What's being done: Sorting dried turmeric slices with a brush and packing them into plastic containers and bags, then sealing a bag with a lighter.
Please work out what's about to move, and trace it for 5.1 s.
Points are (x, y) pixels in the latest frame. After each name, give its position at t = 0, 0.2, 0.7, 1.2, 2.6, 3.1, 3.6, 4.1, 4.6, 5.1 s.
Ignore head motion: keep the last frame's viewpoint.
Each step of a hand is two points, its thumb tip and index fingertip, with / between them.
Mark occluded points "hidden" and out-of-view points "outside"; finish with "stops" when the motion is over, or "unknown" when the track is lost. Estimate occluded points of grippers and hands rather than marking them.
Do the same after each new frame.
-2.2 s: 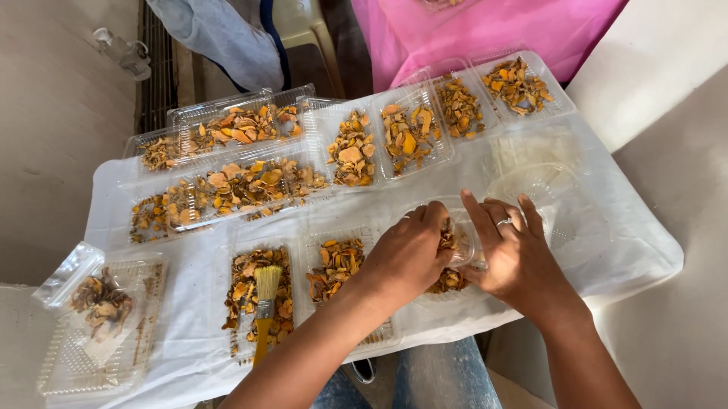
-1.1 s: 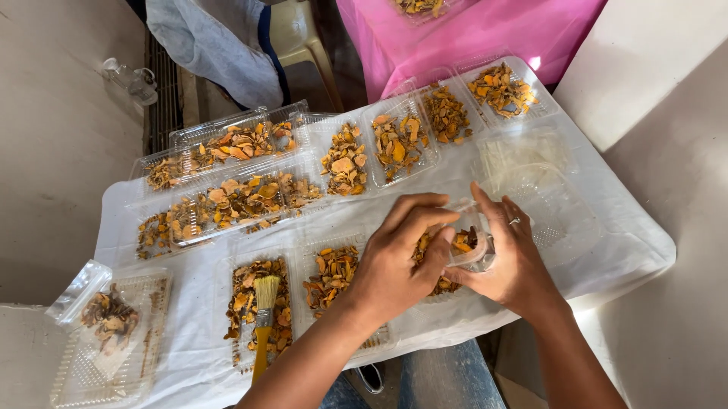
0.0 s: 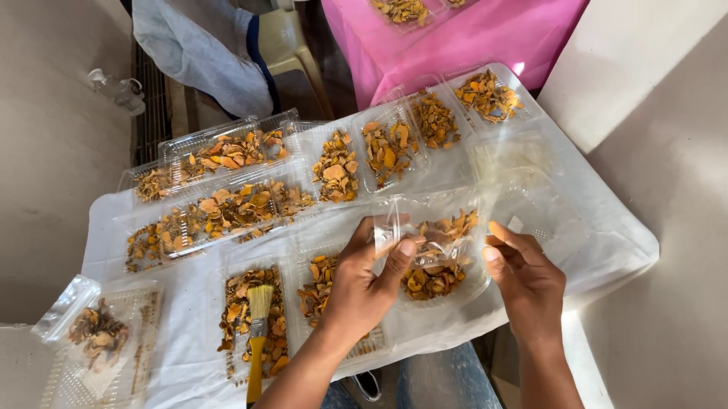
clear zip bag of turmeric slices: (430, 229) (436, 232) (445, 241) (441, 249) (441, 248) (449, 249) (450, 253) (446, 254) (452, 258) (450, 247)
left hand: (412, 250)/(423, 240) (415, 256)/(426, 244) (413, 262)/(426, 257) (400, 256)/(416, 264) (407, 261)/(418, 256) (422, 267)/(427, 254) (418, 270)/(421, 224) (407, 272)/(417, 254) (417, 283)/(429, 260) (422, 280)/(431, 257)
right hand: (491, 253)/(497, 226) (491, 251)/(496, 228) (488, 254)/(496, 267) (506, 254)/(502, 269) (496, 248)/(494, 253) (489, 253)/(495, 263) (499, 267)/(500, 259) (518, 251)/(511, 247) (517, 244)/(504, 251) (514, 243)/(523, 223)

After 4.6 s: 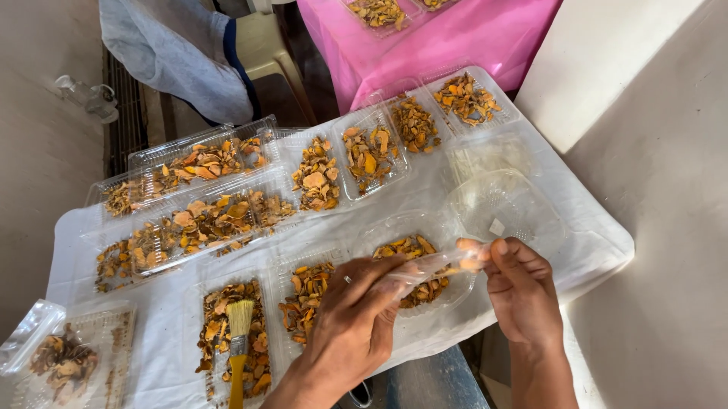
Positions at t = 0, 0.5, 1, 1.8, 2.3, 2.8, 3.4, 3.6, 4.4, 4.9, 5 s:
clear zip bag of turmeric slices: (435, 266) (432, 255) (458, 246) (494, 226) (487, 229) (458, 237) (440, 243) (438, 242) (456, 241) (495, 222) (494, 225)
bunch of dried turmeric slices: (414, 267) (414, 267) (414, 267) (426, 266) (428, 270) (402, 260) (406, 256) (407, 256) (432, 241) (419, 273) (419, 273)
left hand: (400, 294)/(411, 270) (404, 291)/(412, 268) (424, 238)/(447, 226) (404, 284)/(420, 259) (389, 279)/(413, 272) (397, 264)/(404, 257) (402, 260)/(412, 253) (399, 259)/(408, 257) (420, 253)/(439, 208) (412, 238)/(427, 220) (413, 245)/(423, 228)
right hand: (499, 248)/(487, 255) (496, 248)/(504, 227) (435, 280)/(457, 211) (474, 257)/(500, 199) (470, 260)/(487, 197) (453, 270)/(445, 207) (439, 274)/(433, 215) (437, 272)/(430, 216) (444, 277)/(444, 201) (472, 269)/(508, 191) (470, 265)/(509, 186)

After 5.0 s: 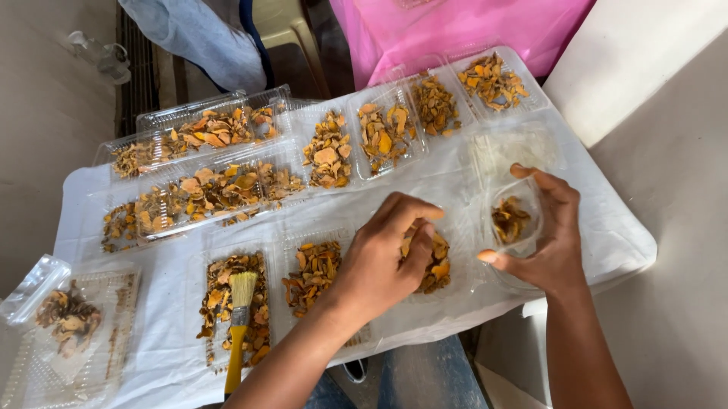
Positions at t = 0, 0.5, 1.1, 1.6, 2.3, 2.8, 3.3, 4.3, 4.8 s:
clear zip bag of turmeric slices: (514, 216) (504, 209) (500, 209) (474, 221) (453, 226) (472, 219) (486, 215) (477, 222) (457, 224)
bunch of dried turmeric slices: (431, 264) (441, 261) (442, 266) (414, 224) (426, 225) (405, 279) (418, 272) (403, 243) (405, 217)
left hand: (426, 230)/(439, 214) (443, 283)/(444, 237) (432, 268)/(434, 250) (415, 242)/(410, 218) (425, 232)/(427, 245) (419, 223)/(420, 207) (390, 281)/(434, 252) (412, 260)/(406, 247) (424, 229)/(413, 218)
right hand: (484, 255)/(536, 175) (476, 239)/(525, 170) (475, 241)/(513, 172) (460, 254)/(478, 189) (434, 259)/(455, 192) (450, 257)/(483, 183) (463, 252)/(497, 178) (462, 260)/(478, 187) (439, 262)/(457, 188)

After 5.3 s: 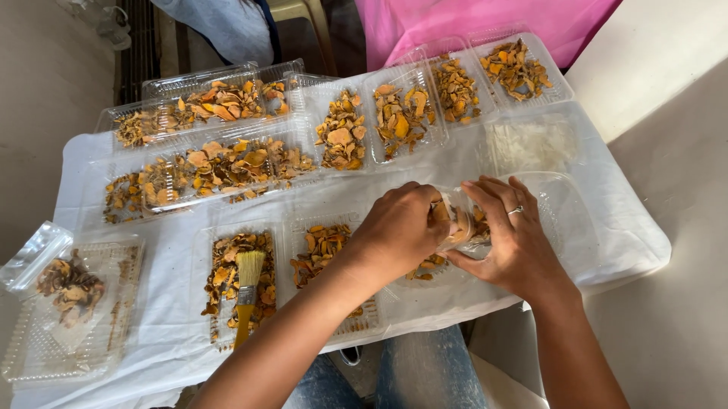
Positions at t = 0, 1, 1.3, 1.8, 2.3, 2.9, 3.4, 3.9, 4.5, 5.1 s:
clear zip bag of turmeric slices: (464, 222) (478, 231) (467, 236) (467, 217) (465, 225) (466, 235) (472, 231) (486, 207) (491, 233) (510, 203)
bunch of dried turmeric slices: (439, 214) (446, 224) (439, 227) (418, 207) (414, 210) (415, 226) (419, 245) (423, 262) (434, 248) (441, 238)
left hand: (444, 225)/(434, 226) (463, 232)/(455, 216) (468, 239)/(462, 225) (452, 224)/(448, 206) (456, 228)/(433, 223) (456, 229)/(425, 230) (448, 237)/(435, 236) (465, 221)/(452, 211) (489, 214)/(471, 218) (443, 248)/(436, 229)
right hand: (445, 255)/(467, 186) (452, 272)/(489, 195) (442, 271)/(471, 204) (514, 238)/(551, 177) (533, 224)/(527, 221) (526, 224)/(512, 220) (529, 218)/(512, 196) (537, 194)/(517, 173) (451, 284)/(511, 169) (476, 240)/(535, 161)

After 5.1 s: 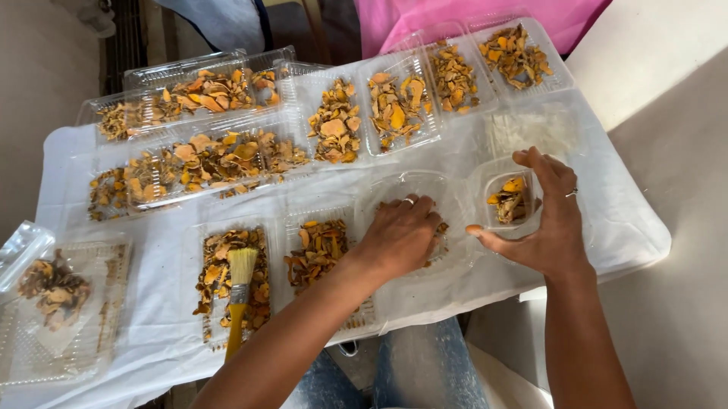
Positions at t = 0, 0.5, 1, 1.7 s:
clear zip bag of turmeric slices: (507, 198) (495, 203) (489, 204) (471, 206)
bunch of dried turmeric slices: (437, 233) (416, 248) (425, 258) (398, 210)
left hand: (438, 243)/(431, 223) (395, 243)/(415, 226) (398, 256)/(441, 247) (411, 219)/(417, 213)
right hand: (472, 235)/(534, 153) (464, 238)/(510, 161) (460, 241)/(494, 162) (443, 243)/(467, 161)

